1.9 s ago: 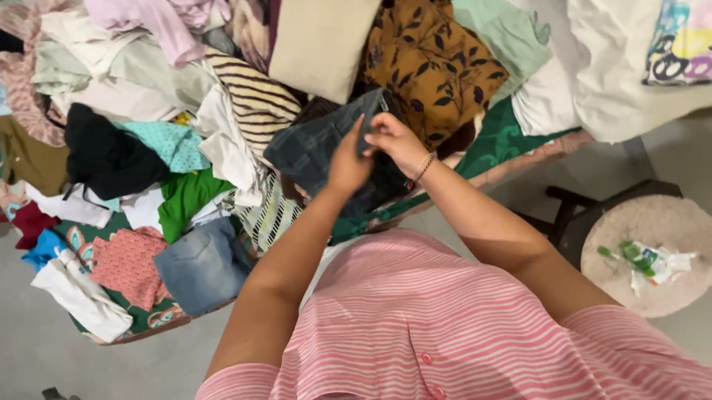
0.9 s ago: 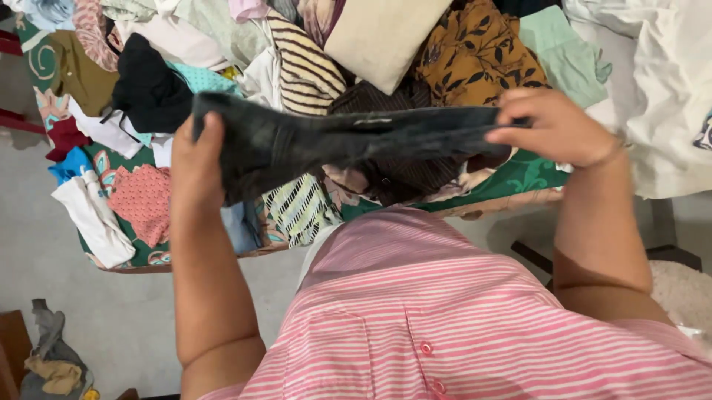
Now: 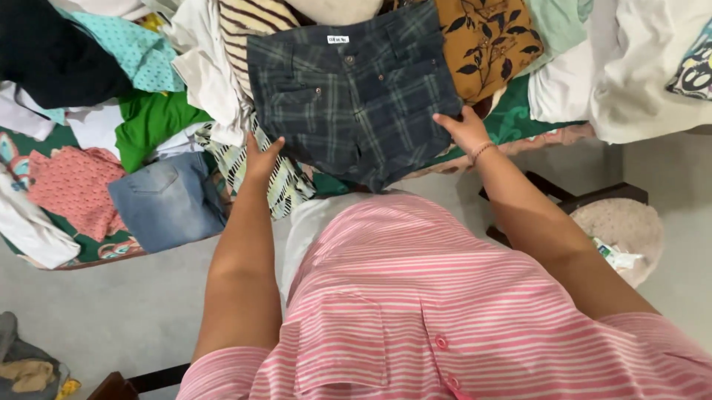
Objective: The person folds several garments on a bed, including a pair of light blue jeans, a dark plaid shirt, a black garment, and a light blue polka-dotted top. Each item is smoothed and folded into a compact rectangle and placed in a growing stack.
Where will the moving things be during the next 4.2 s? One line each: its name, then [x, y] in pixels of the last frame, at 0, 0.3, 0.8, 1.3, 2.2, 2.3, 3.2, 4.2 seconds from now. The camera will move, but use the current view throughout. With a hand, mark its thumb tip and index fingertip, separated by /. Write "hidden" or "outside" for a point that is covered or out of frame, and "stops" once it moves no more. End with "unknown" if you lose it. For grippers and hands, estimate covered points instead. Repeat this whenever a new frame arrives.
dark plaid shorts: [354, 102] [357, 99] [323, 105] [321, 104] [327, 88] [329, 93] [371, 125] [390, 110]
left hand: [284, 139]/[251, 127] [280, 128]/[268, 119] [304, 143]/[300, 116] [299, 115]/[295, 106] [252, 103]/[257, 96] [247, 93]/[253, 88] [345, 169]/[337, 151] [339, 159]/[342, 145]
right hand: [436, 116]/[447, 109] [437, 111]/[438, 103] [317, 165]/[312, 145] [336, 139]/[335, 124] [385, 92]/[377, 84] [384, 81]/[378, 74] [412, 136]/[416, 113] [413, 122]/[418, 133]

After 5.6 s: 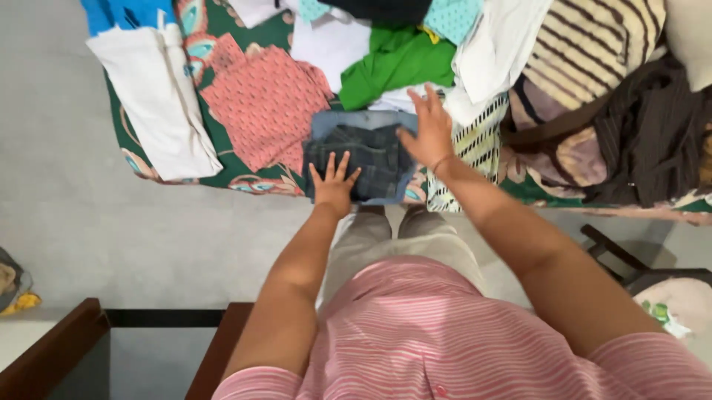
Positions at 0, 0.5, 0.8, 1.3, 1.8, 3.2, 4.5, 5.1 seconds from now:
dark plaid shorts: [358, 162] [451, 287] stops
black drawstring shorts: [384, 9] outside [443, 23] [571, 190] [681, 202] outside outside [648, 141]
left hand: [344, 198]/[360, 168] [317, 212]/[304, 186] [350, 224]/[338, 202] [574, 207]/[569, 166] [548, 238]/[538, 200] outside outside [573, 220]/[558, 204]
right hand: [399, 131]/[412, 88] outside [464, 47]/[452, 30] [561, 236]/[602, 191] outside outside outside [685, 217]/[688, 208]

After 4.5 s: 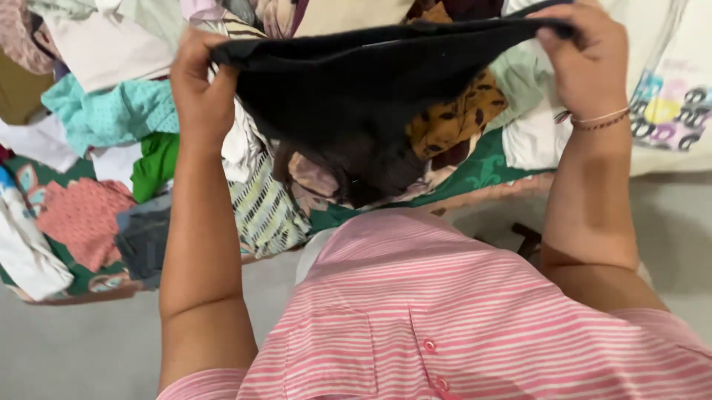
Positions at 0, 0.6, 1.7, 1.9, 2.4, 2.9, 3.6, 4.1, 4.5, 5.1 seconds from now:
black drawstring shorts: [362, 83] [354, 95] [352, 122] [350, 131] [358, 136] [379, 140] [371, 130] [372, 142] [358, 130] [364, 133]
left hand: [238, 57]/[232, 50] [324, 174]/[305, 166] [306, 208]/[307, 189] [303, 192]/[302, 173] [332, 148]/[337, 137] [366, 117]/[366, 107] [232, 31]/[246, 20] [187, 187]/[190, 182] [213, 235]/[216, 232] [261, 168]/[276, 174]
right hand: [533, 43]/[532, 31] [435, 142]/[429, 134] [388, 133]/[388, 104] [353, 127]/[362, 108] [445, 98]/[439, 94] [438, 100]/[417, 92] [372, 191]/[366, 187] [396, 107]/[399, 97] [324, 97]/[321, 95] [345, 110]/[339, 112]

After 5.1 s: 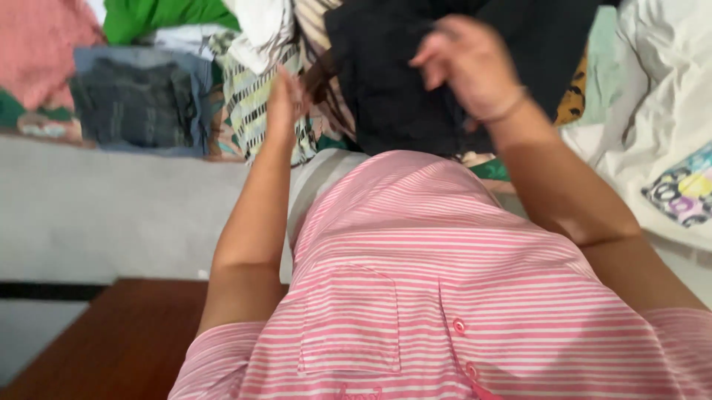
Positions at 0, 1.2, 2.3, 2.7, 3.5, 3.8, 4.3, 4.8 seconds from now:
black drawstring shorts: [428, 80] [454, 45] [439, 63] [439, 63] [439, 66] [442, 63] [441, 54] [443, 55]
left hand: [291, 74]/[302, 87] [375, 92]/[386, 106] [354, 86]/[361, 75] [281, 97]/[301, 98] [352, 135]/[345, 131] [332, 115]/[330, 121] [401, 95]/[403, 79] [395, 83]/[394, 89]
right hand: [434, 45]/[423, 45] [407, 99]/[413, 96] [471, 6]/[458, 19] [570, 82]/[550, 86] [426, 119]/[428, 113] [453, 98]/[455, 105] [403, 90]/[396, 82] [411, 89]/[414, 84]

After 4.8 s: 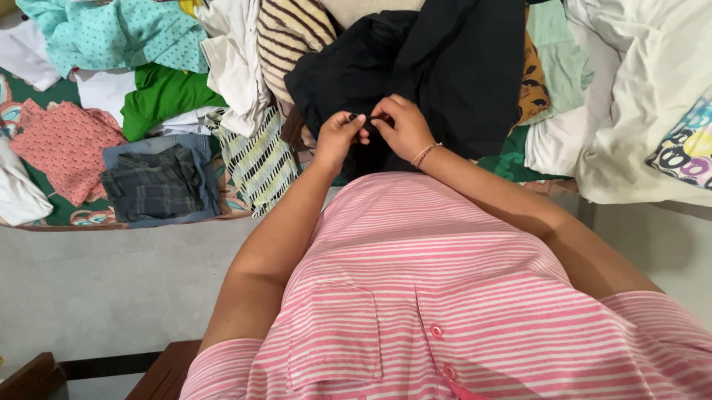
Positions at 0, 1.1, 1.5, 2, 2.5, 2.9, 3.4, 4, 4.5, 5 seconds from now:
black drawstring shorts: [403, 84] [405, 89] [407, 92] [408, 96] [361, 99] [356, 102] [378, 123] [362, 115] [375, 116] [372, 118]
left hand: [363, 118]/[363, 123] [357, 142]/[362, 133] [345, 150]/[345, 127] [370, 156]/[374, 122] [339, 104]/[329, 100] [317, 99]/[297, 87] [423, 99]/[424, 56] [371, 134]/[382, 132] [374, 196]/[341, 142] [364, 171]/[362, 169]
right hand: [375, 122]/[376, 118] [404, 109]/[402, 109] [453, 114]/[465, 100] [478, 129]/[487, 114] [379, 177]/[367, 167] [392, 173]/[392, 156] [436, 172]/[449, 177] [437, 150]/[428, 129] [437, 94]/[435, 94] [408, 112]/[403, 95]

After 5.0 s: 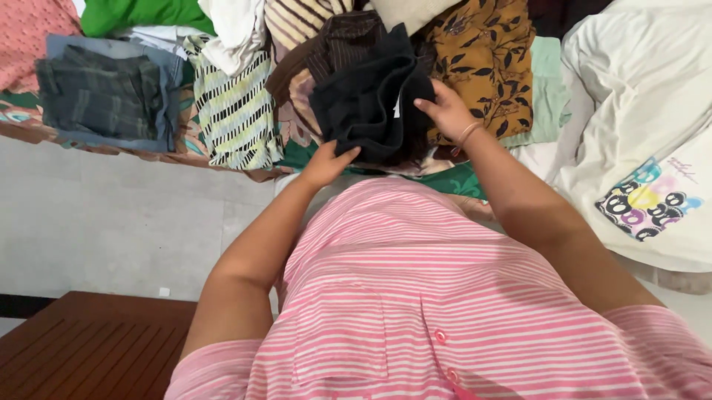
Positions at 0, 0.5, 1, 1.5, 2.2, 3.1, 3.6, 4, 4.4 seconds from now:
black drawstring shorts: [373, 98] [369, 114] [375, 120] [382, 119] [350, 134] [120, 110] [140, 119] [124, 94] [131, 90]
left hand: [355, 148]/[350, 146] [325, 113]/[324, 125] [321, 107]/[313, 122] [331, 135]/[333, 143] [282, 142]/[285, 138] [69, 130]/[19, 103] [72, 127]/[58, 115] [41, 94]/[2, 66] [118, 138]/[127, 103]
right hand: [416, 101]/[414, 83] [407, 116]/[409, 105] [429, 114]/[427, 116] [427, 123]/[430, 127] [390, 139]/[377, 127] [139, 130]/[159, 113] [162, 132]/[183, 130] [164, 120]/[188, 106] [163, 134]/[147, 104]

